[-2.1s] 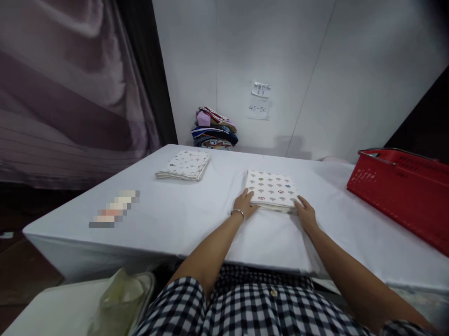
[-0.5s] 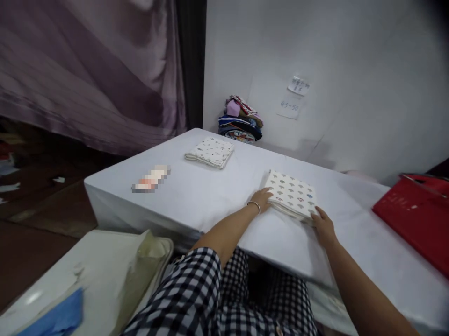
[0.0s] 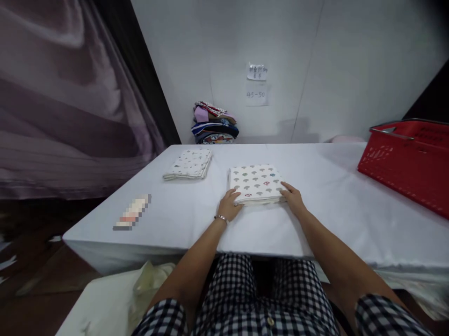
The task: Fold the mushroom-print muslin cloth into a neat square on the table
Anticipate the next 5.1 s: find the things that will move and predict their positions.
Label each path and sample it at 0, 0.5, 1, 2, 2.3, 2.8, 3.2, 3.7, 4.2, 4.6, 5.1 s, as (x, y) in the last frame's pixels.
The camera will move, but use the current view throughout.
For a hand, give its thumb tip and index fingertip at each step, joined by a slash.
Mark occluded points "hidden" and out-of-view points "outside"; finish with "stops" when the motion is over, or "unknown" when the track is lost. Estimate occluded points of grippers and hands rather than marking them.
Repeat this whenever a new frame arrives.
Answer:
left hand: (240, 205)/(240, 195) (245, 201)/(242, 193) (245, 200)/(248, 197) (243, 200)/(247, 197) (250, 200)/(254, 197) (246, 199)/(253, 196) (247, 199)/(251, 197) (247, 198)/(250, 197) (248, 199)/(250, 200) (249, 200)/(251, 201) (256, 200)/(257, 202)
right hand: (281, 191)/(280, 183) (289, 192)/(285, 186) (269, 199)/(264, 196) (270, 198)/(263, 196) (269, 197)/(264, 195) (280, 198)/(274, 194) (277, 197)/(272, 195) (277, 198)/(272, 196) (273, 201)/(268, 196) stops

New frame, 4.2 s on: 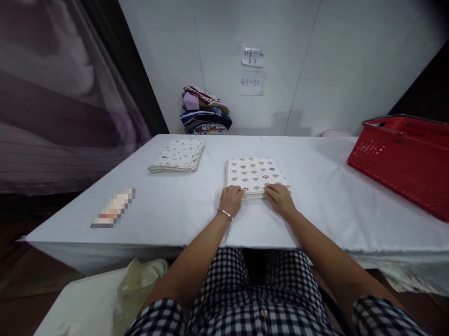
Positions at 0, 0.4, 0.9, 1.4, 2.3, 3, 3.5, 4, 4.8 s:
left hand: (242, 193)/(244, 193) (243, 194)/(246, 194) (251, 194)/(251, 196) (251, 194)/(253, 195) (253, 194)/(253, 196) (247, 191)/(249, 193) (253, 198)/(258, 192) (250, 197)/(256, 195) (246, 192)/(245, 196)
right hand: (268, 194)/(263, 189) (267, 191)/(261, 189) (266, 191)/(261, 189) (266, 191)/(261, 189) (262, 194)/(258, 191) (261, 190)/(258, 189) (261, 194)/(256, 191) (250, 186)/(248, 182) (242, 176)/(242, 168)

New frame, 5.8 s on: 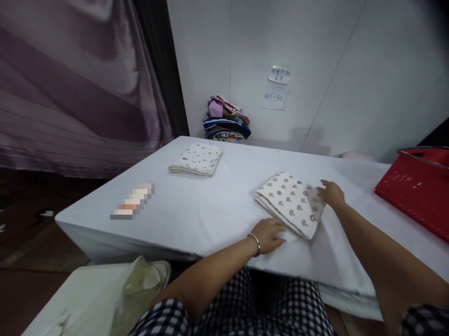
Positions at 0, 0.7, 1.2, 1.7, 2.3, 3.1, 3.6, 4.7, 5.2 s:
mushroom-print muslin cloth: (290, 203) (295, 199) (294, 201) (294, 200) (294, 200) (293, 199) (292, 195) (292, 210) (291, 188)
left hand: (280, 233)/(282, 227) (259, 195)/(264, 195) (257, 194)/(261, 193) (258, 200)/(262, 201) (268, 211)/(276, 207) (282, 218)/(294, 213) (286, 218)/(291, 205) (267, 188)/(266, 189) (265, 184)/(264, 185)
right hand: (313, 187)/(315, 181) (285, 212)/(280, 208) (280, 218)/(277, 216) (279, 218)/(275, 220) (291, 236)/(283, 233) (318, 223)/(315, 222) (314, 216)/(313, 216) (329, 221)/(323, 218) (328, 182)/(330, 178)

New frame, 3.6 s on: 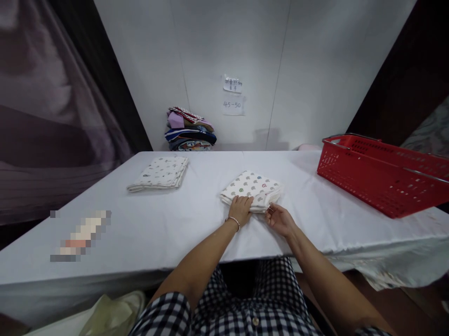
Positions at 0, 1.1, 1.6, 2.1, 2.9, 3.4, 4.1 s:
mushroom-print muslin cloth: (252, 190) (252, 203) (250, 185) (247, 192) stops
left hand: (251, 212)/(253, 199) (229, 189)/(230, 191) (228, 186)/(229, 187) unknown
right hand: (270, 204)/(269, 204) (279, 205)/(276, 204) (276, 174)/(278, 170) (243, 216)/(243, 209) (244, 211)/(242, 213) (243, 212)/(242, 214) (241, 212)/(242, 211)

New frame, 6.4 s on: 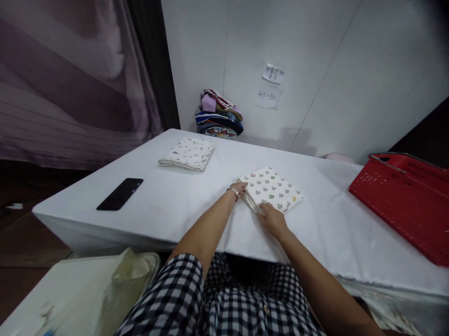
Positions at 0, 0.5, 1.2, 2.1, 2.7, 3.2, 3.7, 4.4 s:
left hand: (249, 182)/(246, 186) (246, 179)/(243, 184) (242, 182)/(240, 186) (240, 185)/(242, 183) (252, 190)/(244, 191) (250, 192)/(245, 192) (251, 189)/(243, 190) (251, 183)/(246, 188)
right hand: (260, 213)/(259, 207) (261, 215)/(259, 211) (261, 217)/(258, 215) (279, 211)/(281, 212) (288, 204)/(296, 200) (290, 204)/(295, 203) (291, 197)/(297, 198) (292, 187)/(292, 196)

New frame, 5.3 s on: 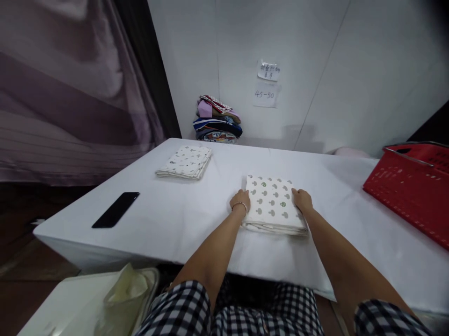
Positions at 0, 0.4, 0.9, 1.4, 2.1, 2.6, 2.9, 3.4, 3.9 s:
right hand: (293, 189)/(294, 196) (290, 191)/(294, 195) (293, 192)/(293, 197) (296, 193)/(294, 197) (280, 197)/(280, 190) (268, 196)/(270, 189) (268, 196)/(269, 189) (275, 215)/(273, 206) (295, 234)/(289, 225)

